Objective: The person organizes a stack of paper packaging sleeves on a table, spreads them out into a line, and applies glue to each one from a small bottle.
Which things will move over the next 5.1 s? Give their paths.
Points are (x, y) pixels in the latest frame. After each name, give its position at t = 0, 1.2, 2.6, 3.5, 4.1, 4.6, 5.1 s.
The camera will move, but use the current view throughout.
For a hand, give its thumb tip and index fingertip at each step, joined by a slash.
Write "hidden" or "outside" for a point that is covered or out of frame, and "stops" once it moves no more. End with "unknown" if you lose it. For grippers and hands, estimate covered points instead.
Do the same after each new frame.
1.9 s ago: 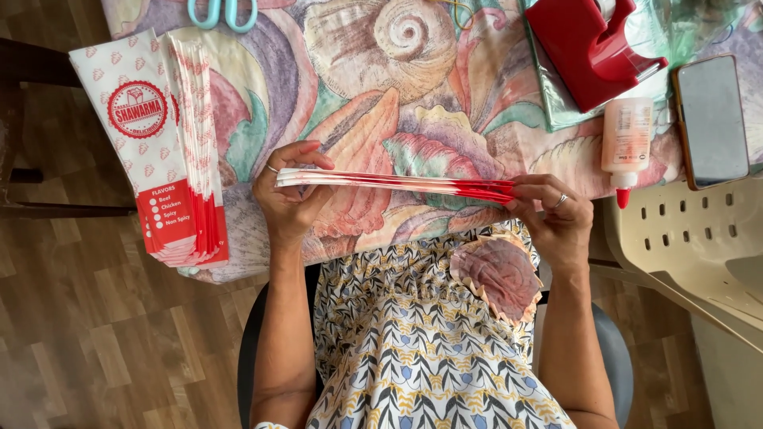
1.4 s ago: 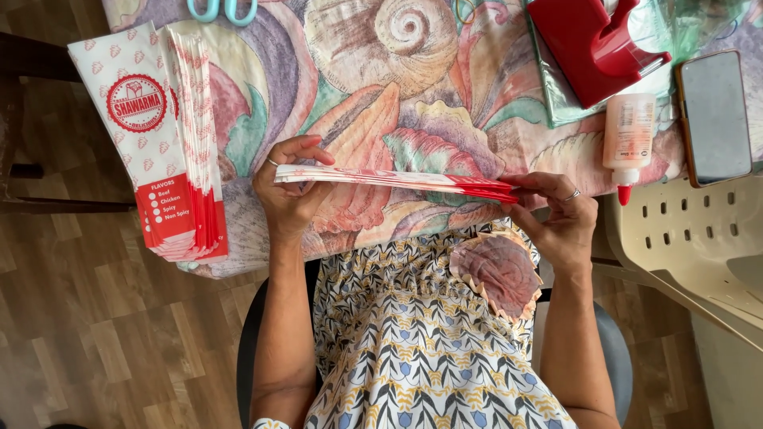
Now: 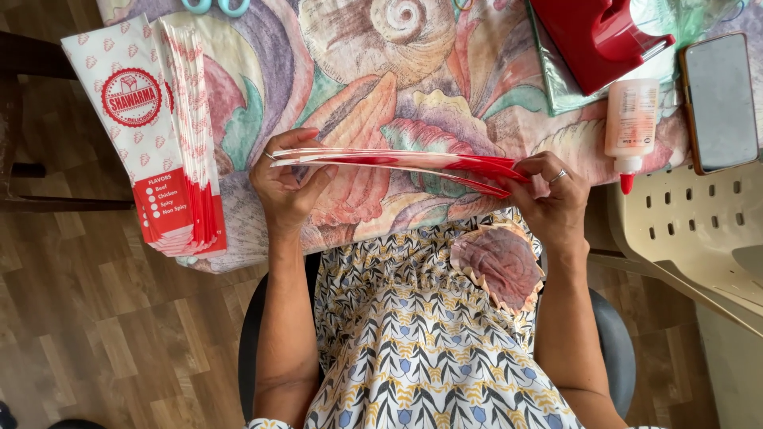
thin bundle of red and white paper sleeves: (399, 163) (395, 166) (380, 216) (547, 409) (458, 291) (476, 231) (405, 178)
left hand: (340, 165)/(311, 132) (338, 163)/(311, 133) (540, 327)/(543, 253) (569, 423)/(564, 401) (464, 270)/(463, 258) (427, 274)/(439, 227) (351, 203)/(333, 168)
right hand: (504, 174)/(517, 176) (484, 183)/(495, 162) (526, 274)/(580, 240) (577, 417)/(568, 380) (614, 254)/(612, 251) (561, 216)/(582, 204) (472, 186)/(482, 137)

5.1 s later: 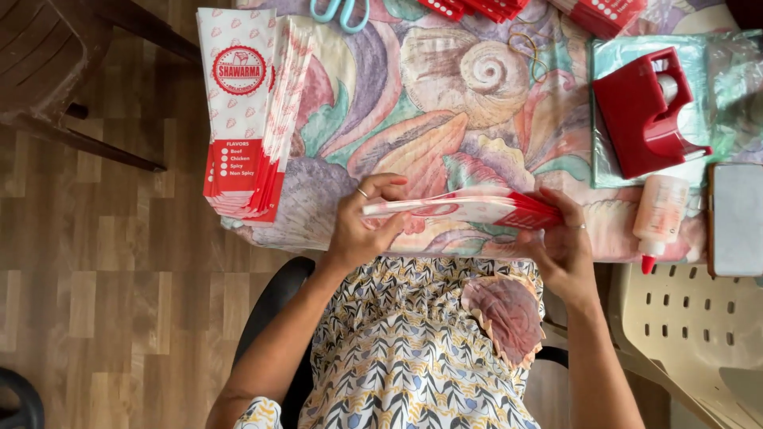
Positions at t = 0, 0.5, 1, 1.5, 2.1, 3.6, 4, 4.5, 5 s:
thin bundle of red and white paper sleeves: (463, 209) (456, 96) hidden hidden hidden hidden hidden hidden hidden
thick stack of shawarma paper sleeves: (255, 116) (261, 110) (267, 118) (296, 127) stops
red and white shawarma paper sleeve: (237, 94) (237, 94) (314, 110) (403, 136) (472, 130) (470, 142) (474, 142) (524, 143) (527, 143)
red and white shawarma paper sleeve: hidden hidden hidden (360, 131) (373, 132) (373, 132) (391, 135) (468, 147) (470, 147)
left hand: (407, 217)/(404, 182) (242, 138)/(231, 115) (340, 168)/(315, 125) (376, 198)/(374, 148) (448, 245)/(450, 224) (450, 234)/(459, 230) (399, 226)/(419, 181) (474, 233)/(489, 196) (462, 256)/(462, 244)
right hand: (518, 232)/(540, 191) (545, 101)/(553, 95) unknown

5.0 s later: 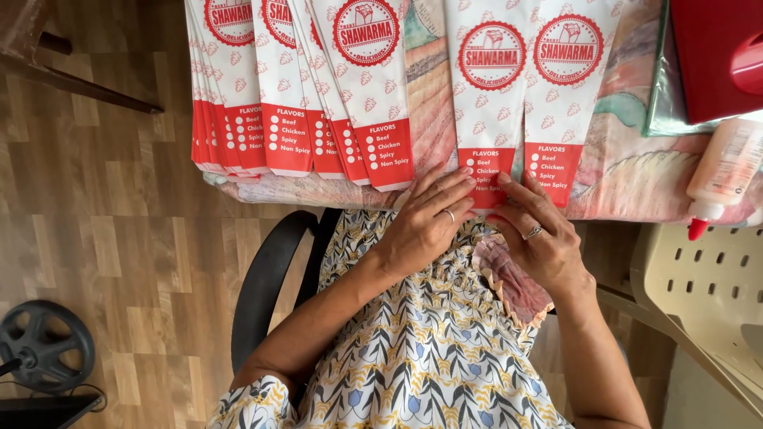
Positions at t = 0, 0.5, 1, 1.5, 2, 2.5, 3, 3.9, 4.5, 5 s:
red and white shawarma paper sleeve: (563, 79) (563, 79) (563, 79) (563, 79) (585, 87) (622, 87) (612, 85) stops
red and white shawarma paper sleeve: (489, 86) (498, 85) (498, 85) (500, 84) (527, 87) (548, 86) stops
red and white shawarma paper sleeve: (373, 62) (373, 62) (373, 62) (373, 62) (373, 62) (373, 62) (368, 64) (500, 83) (491, 82) (489, 82)
left hand: (472, 217)/(473, 204) (474, 213)/(474, 207) (479, 202)/(476, 201) (467, 199)/(481, 187) (491, 202)/(511, 182) (505, 202)/(532, 184) (404, 147)/(406, 101) (480, 217)/(478, 198) (467, 207)/(467, 203) (456, 194)/(468, 190)
right hand: (487, 212)/(490, 208) (490, 211)/(493, 208) (494, 198)/(499, 203) (502, 200)/(500, 197) (563, 201)/(569, 180) (596, 206)/(605, 188) (585, 202)/(597, 186) (487, 215)/(496, 202) (485, 206)/(488, 206) (491, 197)/(487, 195)

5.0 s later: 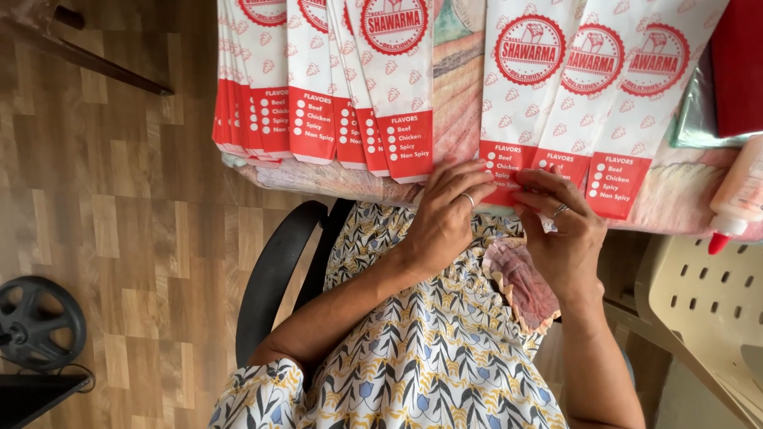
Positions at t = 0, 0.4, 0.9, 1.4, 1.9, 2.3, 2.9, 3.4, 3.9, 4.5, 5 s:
thick stack of shawarma paper sleeves: (305, 42) (296, 36) (294, 37) (302, 43) (302, 43) (302, 43) (302, 43) (290, 42) (250, 47) (253, 52) (243, 50)
red and white shawarma paper sleeve: (398, 52) (363, 44) (377, 48) (437, 74) (466, 72) stops
left hand: (477, 193)/(490, 189) (400, 153)/(398, 122) (361, 122)/(368, 102) (451, 163)/(455, 144) (476, 162)/(472, 127) (450, 202)/(445, 190) (443, 187)/(444, 184) (375, 114)/(330, 59) (307, 98)/(268, 78) (302, 106)/(286, 93) (295, 86)/(267, 112)
right hand: (516, 197)/(513, 195) (523, 203)/(508, 186) (522, 200)/(502, 185) (519, 200)/(501, 182) (522, 202)/(505, 182) (470, 206)/(467, 193) (459, 191)/(463, 192) (466, 196)/(457, 187) (464, 200)/(456, 190) (464, 201)/(456, 190) (462, 198)/(445, 188)

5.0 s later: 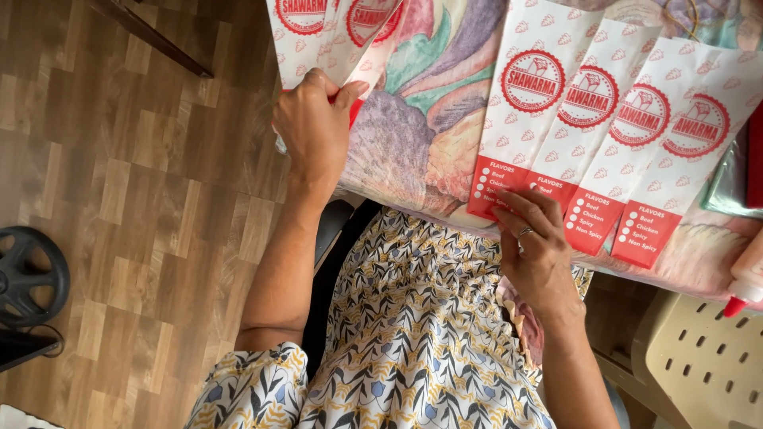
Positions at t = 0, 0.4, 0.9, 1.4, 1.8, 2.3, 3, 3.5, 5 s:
red and white shawarma paper sleeve: (358, 48) (362, 45) (140, 10) (480, 94) (473, 89) stops
red and white shawarma paper sleeve: hidden hidden (370, 38) (370, 38) (370, 38) (370, 38) (370, 38) (370, 38) (415, 61)
left hand: (364, 88)/(334, 107) (346, 85)/(338, 84) outside/(139, 42) (515, 150)/(475, 96) (455, 179)/(462, 153) (436, 209)/(437, 195) (433, 189)/(434, 186) (383, 105)/(320, 32) (430, 148)/(401, 123)
right hand: (503, 218)/(490, 206) (397, 107)/(369, 90) (362, 91)/(357, 61) (530, 137)/(530, 116) (510, 202)/(509, 185) (441, 208)/(450, 197) (447, 194)/(452, 196) (450, 199)/(449, 191) (447, 201)/(444, 185)

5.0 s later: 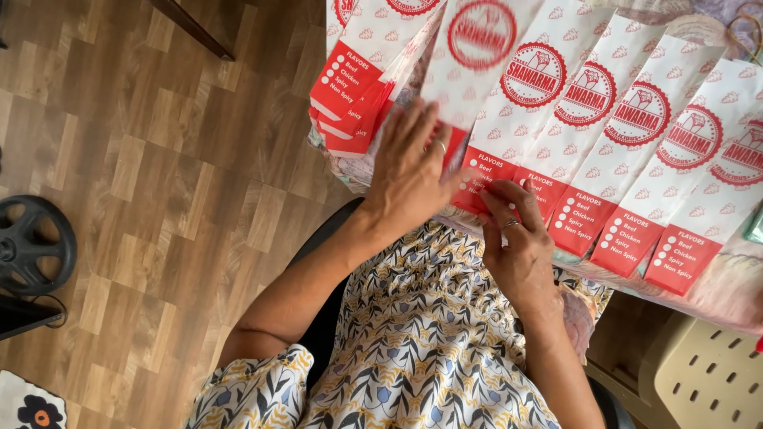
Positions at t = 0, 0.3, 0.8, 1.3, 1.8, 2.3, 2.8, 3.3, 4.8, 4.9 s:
thick stack of shawarma paper sleeves: (384, 36) (384, 36) (384, 36) (384, 36) (384, 36) (390, 27) (388, 31) (385, 25) (349, 53) (349, 53)
red and white shawarma paper sleeve: (467, 66) (466, 77) (461, 80) (463, 84) stops
red and white shawarma paper sleeve: (389, 18) (389, 18) (389, 18) (389, 18) (389, 18) (387, 17) (386, 21) (370, 16) (390, 70) (389, 70)
left hand: (472, 157)/(443, 128) (438, 170)/(446, 145) (425, 201)/(422, 187) (420, 189)/(418, 184) (406, 176)/(418, 176) (376, 115)/(335, 49) (364, 101)/(361, 88) (354, 89)/(355, 72) (372, 173)/(373, 164) (371, 170)/(373, 163)
right hand: (484, 212)/(482, 195) (483, 212)/(479, 192) (432, 202)/(433, 187) (429, 195)/(433, 193) (439, 194)/(437, 193) (442, 194)/(437, 193) (443, 194)/(439, 194) (441, 193)/(438, 193) (381, 180)/(386, 175) (382, 177)/(387, 174)

